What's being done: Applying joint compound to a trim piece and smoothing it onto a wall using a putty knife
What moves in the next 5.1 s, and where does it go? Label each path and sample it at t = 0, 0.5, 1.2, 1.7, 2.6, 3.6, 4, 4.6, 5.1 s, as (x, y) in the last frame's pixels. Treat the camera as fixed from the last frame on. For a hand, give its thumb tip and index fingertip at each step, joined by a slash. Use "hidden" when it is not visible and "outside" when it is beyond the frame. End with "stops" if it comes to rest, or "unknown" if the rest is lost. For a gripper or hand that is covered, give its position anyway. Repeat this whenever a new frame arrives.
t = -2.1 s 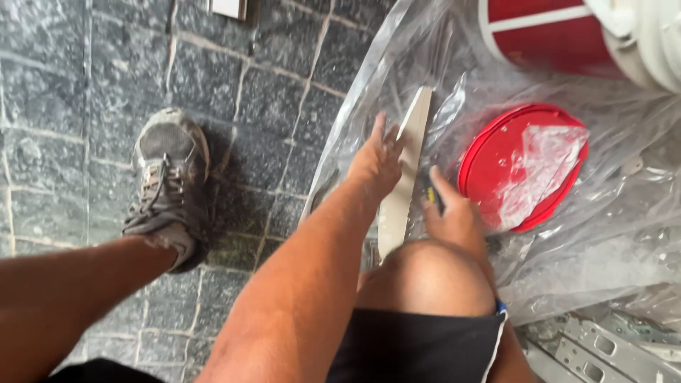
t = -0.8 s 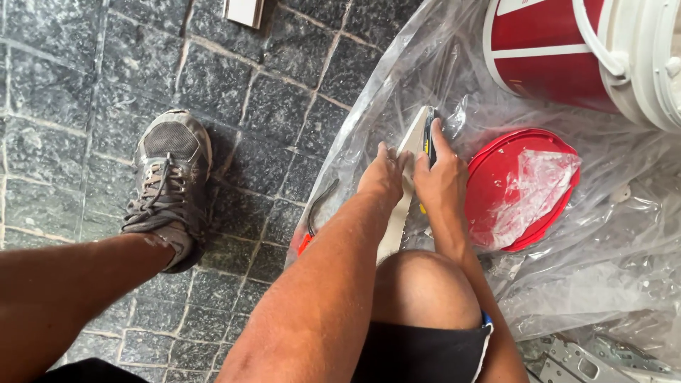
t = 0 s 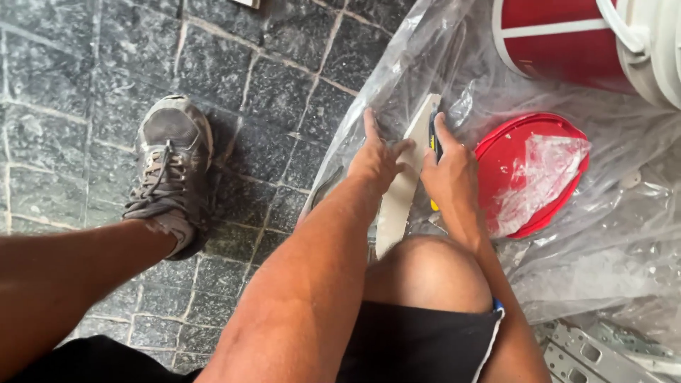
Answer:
yellow and black utility knife: (435, 151) (430, 171) (419, 212) (432, 214) (453, 217) (451, 206) (454, 206) (459, 206) (450, 214)
left hand: (382, 176)/(405, 169) (378, 178)/(406, 170) (380, 179)/(407, 170) (389, 179)/(411, 168) (396, 224)/(402, 208) (390, 230)/(407, 208) (399, 229)/(407, 208) (407, 225)/(409, 207) (400, 219)/(398, 214)
right hand: (433, 151)/(440, 117) (429, 171)/(436, 139) (416, 211)/(423, 183) (424, 213)/(434, 185) (443, 217)/(437, 190) (448, 208)/(440, 185) (450, 206)/(441, 187) (455, 211)/(445, 192) (422, 209)/(442, 209)

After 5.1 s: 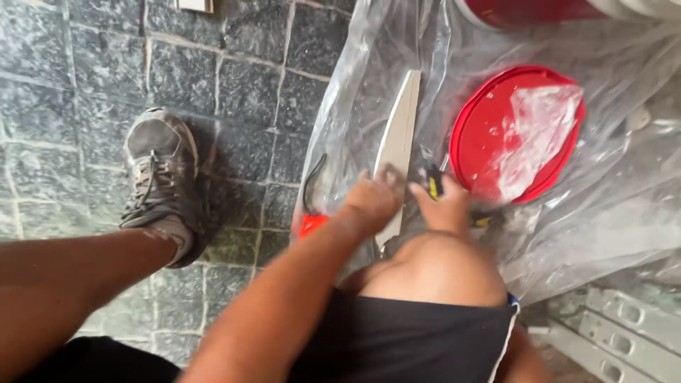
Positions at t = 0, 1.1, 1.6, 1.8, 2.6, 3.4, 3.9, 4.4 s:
tapered cream drywall strip: (396, 157) outside hidden hidden hidden hidden hidden hidden
yellow and black utility knife: (433, 185) (389, 186) stops
left hand: (390, 203)/(388, 199) outside unknown
right hand: (408, 187)/(428, 185) (471, 127)/(482, 133) outside unknown

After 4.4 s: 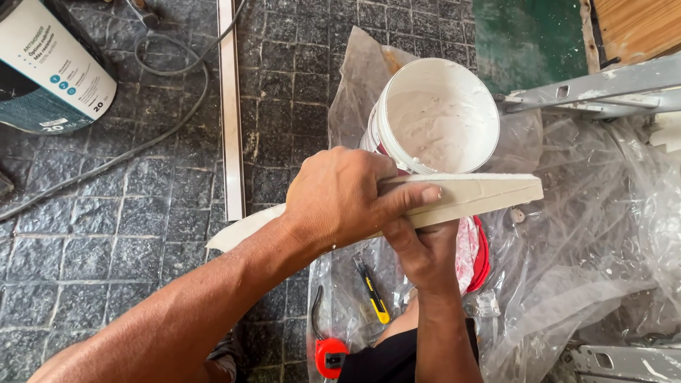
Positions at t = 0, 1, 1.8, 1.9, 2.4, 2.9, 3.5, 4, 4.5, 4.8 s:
tapered cream drywall strip: (378, 207) (360, 212) (354, 212) (357, 211) (353, 219) (380, 219) (391, 230) (388, 226) (394, 222) (396, 216)
left hand: (438, 194)/(371, 209) (412, 202)/(358, 206) (409, 201)/(359, 207) (409, 200)/(358, 206) (410, 209)/(359, 210) (429, 200)/(375, 215) (447, 226)/(375, 228) (443, 217)/(372, 218) (443, 214)/(384, 226) (435, 192)/(363, 212)
right hand: (388, 217)/(392, 177) (420, 212)/(423, 178) (421, 222)/(428, 187) (435, 223)/(437, 194) (428, 225)/(427, 212) (412, 215)/(436, 159) (389, 232)/(389, 201) (386, 229)/(387, 206) (394, 239)/(397, 194) (410, 231)/(411, 214)

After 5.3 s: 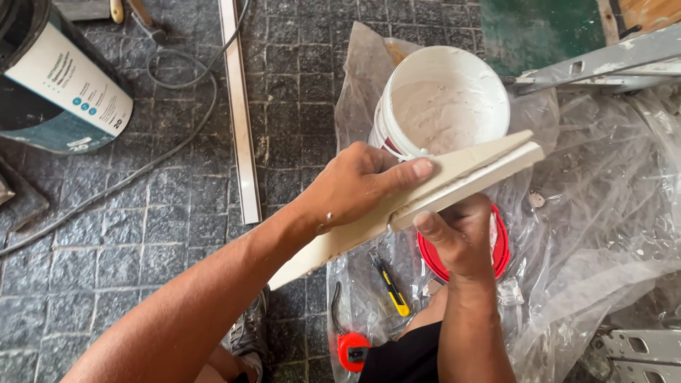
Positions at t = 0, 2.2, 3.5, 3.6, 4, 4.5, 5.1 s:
tapered cream drywall strip: (396, 204) (323, 168) (368, 248) (367, 250) (364, 265) (356, 271) (345, 273)
yellow and black utility knife: (392, 286) hidden (473, 177) (469, 179) (478, 189) (487, 185) (469, 184)
left hand: (430, 169)/(406, 199) (348, 91)/(352, 132) (422, 188)/(405, 228) (421, 193)/(403, 233) (426, 202)/(407, 244) (416, 203)/(399, 245) (399, 203)/(386, 242)

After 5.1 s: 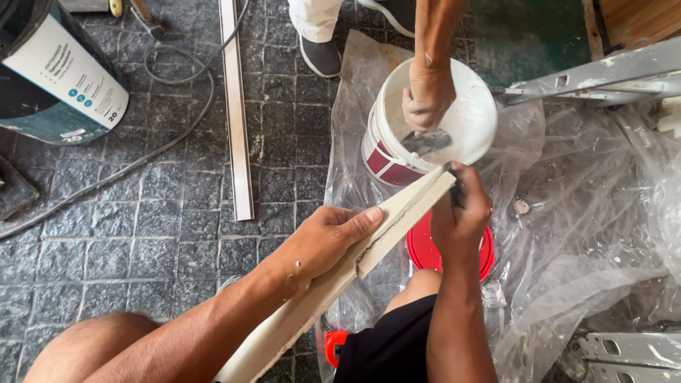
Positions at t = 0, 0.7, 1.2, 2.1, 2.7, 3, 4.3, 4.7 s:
tapered cream drywall strip: (335, 277) (312, 273) (312, 280) (323, 274) (325, 276) (335, 262) (361, 269) (358, 274)
yellow and black utility knife: (455, 196) (407, 188) (398, 186) (401, 188) (400, 186) (418, 177) hidden hidden
left hand: (390, 211)/(376, 247) (347, 205)/(343, 242) (343, 202)/(343, 236) (351, 198)/(352, 233) (352, 197)/(354, 229) (365, 191)/(365, 222) (390, 200)/(388, 223) (386, 202)/(389, 223)
right hand: (446, 184)/(445, 173) (392, 172)/(397, 167) (382, 169)/(387, 168) (388, 170)/(391, 164) (389, 171)/(391, 162) (406, 159)/(401, 155) (430, 169)/(425, 177) (429, 176)/(425, 182)

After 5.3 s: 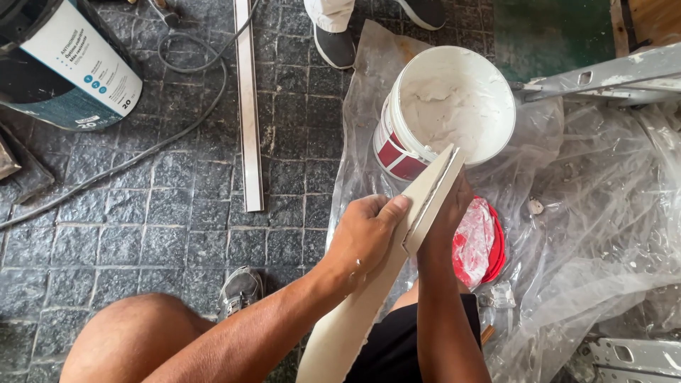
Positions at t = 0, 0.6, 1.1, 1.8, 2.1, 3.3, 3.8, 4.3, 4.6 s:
tapered cream drywall strip: (378, 266) (369, 256) (373, 256) (383, 244) (379, 242) (369, 235) (369, 235) (373, 234) (377, 241)
yellow and black utility knife: hidden (416, 217) (428, 210) (445, 201) (436, 204) (427, 189) (440, 167) (436, 173) (451, 171)
left hand: (401, 201)/(404, 216) (393, 186)/(397, 203) (394, 187)/(397, 206) (400, 180)/(401, 200) (394, 176)/(395, 196) (384, 169)/(389, 191) (381, 167)/(387, 187) (385, 167)/(388, 192) (401, 176)/(403, 200)
right hand: (459, 168)/(432, 189) (436, 166)/(410, 171) (426, 176)/(415, 175) (472, 174)/(441, 156) (440, 173)/(428, 165) (438, 174)/(427, 149) (428, 166)/(445, 136) (450, 168)/(438, 153) (463, 169)/(443, 162)

